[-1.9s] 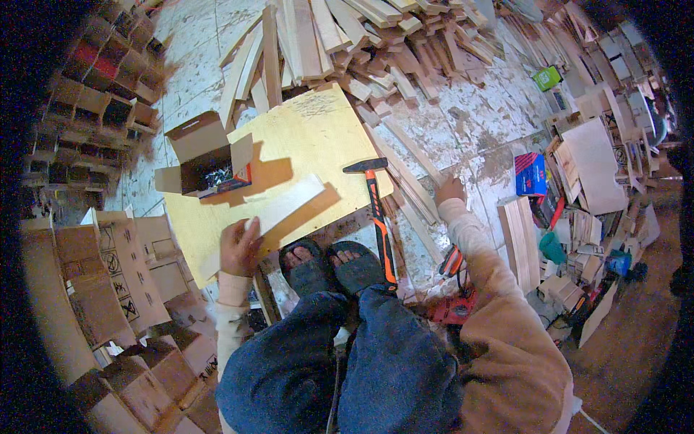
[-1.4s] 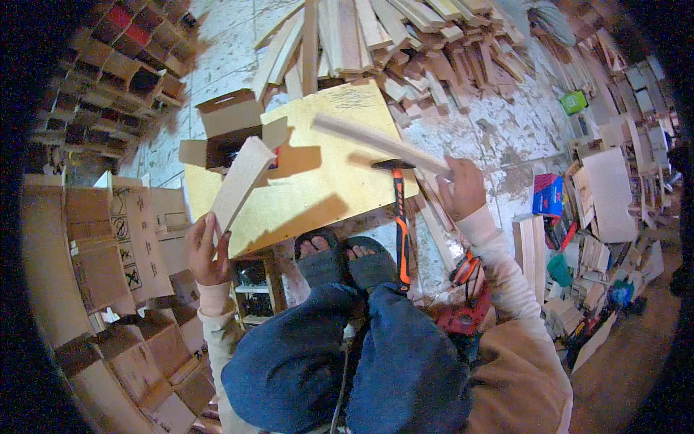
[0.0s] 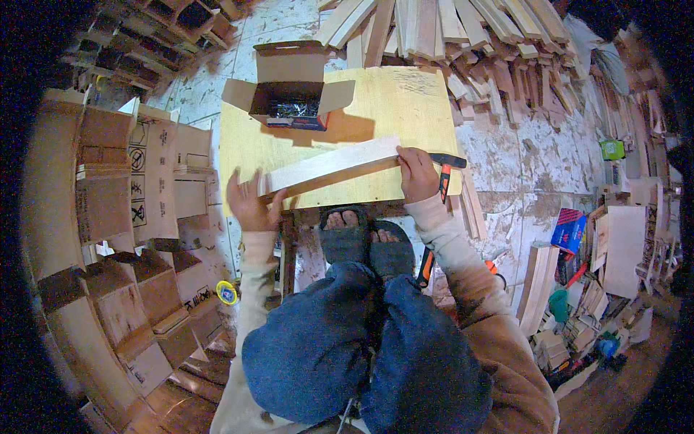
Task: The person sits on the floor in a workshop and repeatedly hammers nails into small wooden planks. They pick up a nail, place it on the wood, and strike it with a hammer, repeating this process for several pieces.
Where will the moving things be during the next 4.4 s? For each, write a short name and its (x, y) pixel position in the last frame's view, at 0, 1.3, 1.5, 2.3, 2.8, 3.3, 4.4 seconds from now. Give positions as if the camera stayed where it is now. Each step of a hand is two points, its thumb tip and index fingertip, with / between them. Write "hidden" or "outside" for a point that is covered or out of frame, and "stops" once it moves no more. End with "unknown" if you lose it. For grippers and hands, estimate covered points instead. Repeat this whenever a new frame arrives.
left hand: (280, 190)/(259, 170) (249, 203)/(239, 191) (247, 201)/(236, 191) (244, 200)/(237, 191) (251, 132)/(246, 123) (308, 105)/(307, 98) (386, 155)/(387, 149)
right hand: (402, 161)/(401, 150) (403, 161)/(400, 146) (406, 163)/(402, 146) (407, 165)/(402, 148) (408, 174)/(397, 152) (407, 174)/(397, 153) (427, 197)/(434, 183)

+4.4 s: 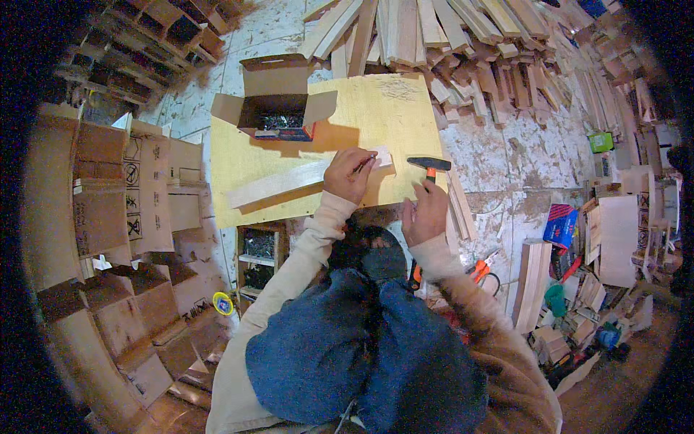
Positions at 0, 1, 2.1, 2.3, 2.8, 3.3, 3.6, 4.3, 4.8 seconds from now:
pale wooden plank: (308, 175) (299, 177) (375, 158) (373, 160) (373, 160) (373, 160) (373, 160) (374, 160) (387, 156)
orange and black hammer: (426, 212) (384, 215) (393, 198) (393, 200) (394, 201) (380, 208) (356, 211) (346, 211) (362, 211)
small metal nail: hidden hidden hidden hidden hidden (298, 165) (318, 180) (314, 186) (332, 184)
left hand: (372, 162)/(372, 156) (358, 149)/(354, 132) (364, 167)/(354, 155) (287, 108)/(284, 104) (283, 114)/(283, 108) (296, 166)/(293, 156) (314, 194)/(313, 179) (310, 196)/(297, 169) (329, 192)/(329, 183)
right hand: (414, 201)/(420, 187) (400, 214)/(405, 228) (400, 215)/(400, 220) (400, 217)/(401, 224) (399, 217)/(400, 224) (391, 223)/(393, 230) (378, 225)/(382, 232) (380, 226)/(385, 228) (390, 225)/(399, 233)

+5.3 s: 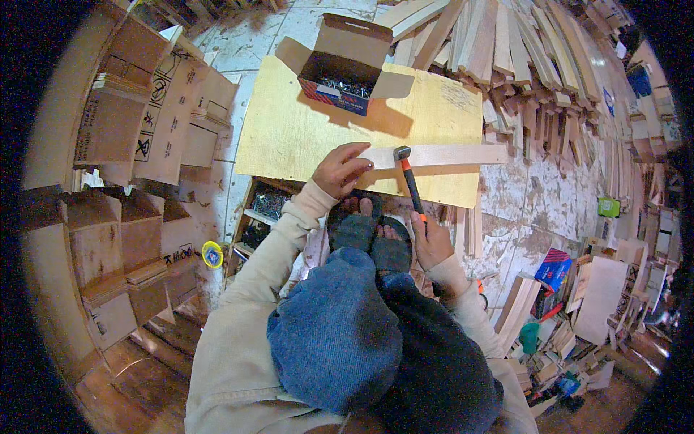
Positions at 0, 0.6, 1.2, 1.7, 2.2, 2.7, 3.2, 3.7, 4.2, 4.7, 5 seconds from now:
pale wooden plank: (432, 154) (428, 154) (429, 155) (429, 155) (369, 151) (319, 138) (356, 144) (364, 140) (364, 140) hidden hidden
thin wooden strip: hidden hidden hidden hidden hidden (316, 152) (354, 151) (362, 147) (362, 147) hidden hidden
wide tan wooden plank: hidden hidden hidden hidden hidden hidden (492, 39) (480, 35) (480, 69) (372, 152) (370, 146)
orange and black hammer: (415, 196) (405, 197) (470, 239) (397, 207) (535, 244) (489, 213) (519, 220) stops
left hand: (363, 173)/(369, 161) (350, 176)/(353, 152) (351, 177)/(344, 142) (352, 180)/(344, 145) (279, 173)/(280, 146) (209, 154)/(187, 119) (425, 166)/(436, 157) (278, 148)/(261, 134) (274, 126)/(263, 110) (263, 129)/(261, 130) (269, 136)/(263, 132)
right hand: (413, 215)/(416, 225) (413, 226)/(414, 233) (416, 236)/(410, 237) (399, 228)/(404, 233) (486, 248)/(467, 249) (460, 232)/(459, 241) (466, 161)/(482, 156) (455, 69)/(470, 80) (487, 186)/(471, 172) (432, 177)/(451, 159) (434, 181)/(453, 160)

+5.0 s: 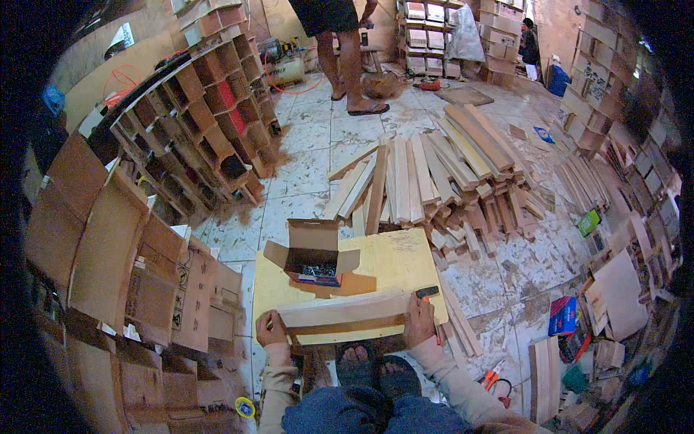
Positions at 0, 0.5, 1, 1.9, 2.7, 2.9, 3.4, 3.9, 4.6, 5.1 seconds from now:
wide tan wooden plank: (345, 308) (336, 305) (332, 304) stops
left hand: (275, 314)/(270, 312) (287, 329)/(268, 312) (273, 329)/(265, 318) (268, 332)/(266, 320) (288, 370)/(284, 362) (271, 370)/(265, 367) (272, 305)/(268, 299) (314, 257)/(311, 253) (371, 290)/(368, 286) (382, 298)/(382, 292)
right hand: (408, 314)/(415, 293) (401, 301)/(402, 285) (402, 299)/(399, 287) (400, 306)/(391, 293) (395, 308)/(387, 293) (396, 308)/(388, 293) (399, 306)/(389, 292) (398, 308)/(389, 293) (400, 305)/(390, 292) (436, 340)/(443, 334)

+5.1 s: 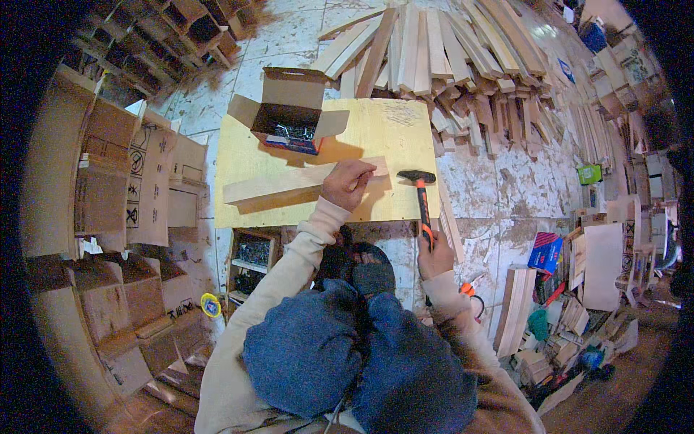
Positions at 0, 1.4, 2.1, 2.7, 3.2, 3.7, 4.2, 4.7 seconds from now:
wide tan wooden plank: (304, 179) (305, 176) (302, 178) (390, 167) stops
orange and black hammer: (424, 217) (523, 193) (415, 221) (372, 213) stops
left hand: (368, 175)/(369, 168) (363, 177)/(360, 145) (335, 171)/(325, 147) (313, 200)/(311, 175) (298, 142)/(296, 128) (300, 132)/(297, 127) (295, 140)/(290, 134) (294, 140)/(293, 134)
right hand: (421, 237)/(430, 232) (448, 224)/(445, 237) (415, 243)/(416, 245) (381, 244)/(382, 247) (375, 241)/(378, 245) (376, 241)/(377, 246) stops

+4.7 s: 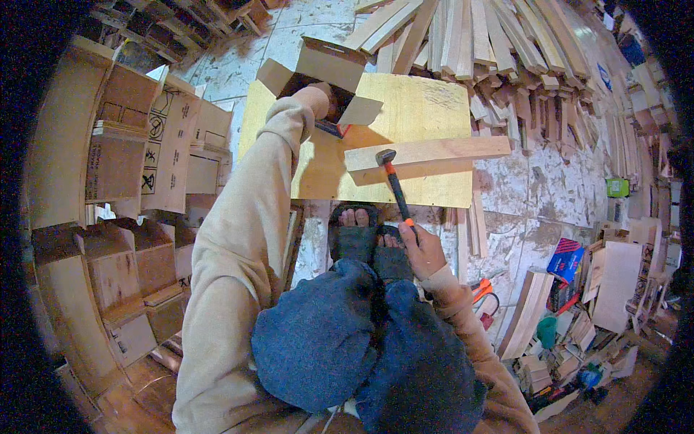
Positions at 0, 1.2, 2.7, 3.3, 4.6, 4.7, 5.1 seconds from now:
pale wooden plank: hidden hidden hidden hidden (486, 242) (498, 270) (508, 302)
wide tan wooden plank: (427, 151) (427, 151) (428, 153) (426, 152) (497, 237) (509, 266) (514, 303)
orange and black hammer: (399, 197) (404, 198) (412, 201) (463, 183) (462, 259) stops
left hand: (325, 112)/(324, 106) (363, 169)/(356, 158) (349, 178)/(353, 153) (349, 177)/(353, 154) (423, 198)/(456, 158) (419, 193)/(442, 147) (391, 186)/(408, 152)
right hand: (402, 226)/(400, 235) (404, 233)/(406, 237) (406, 232)/(410, 241) (424, 231)/(423, 234) (507, 240)/(493, 228) (517, 274)/(506, 264) (515, 295)/(509, 292)

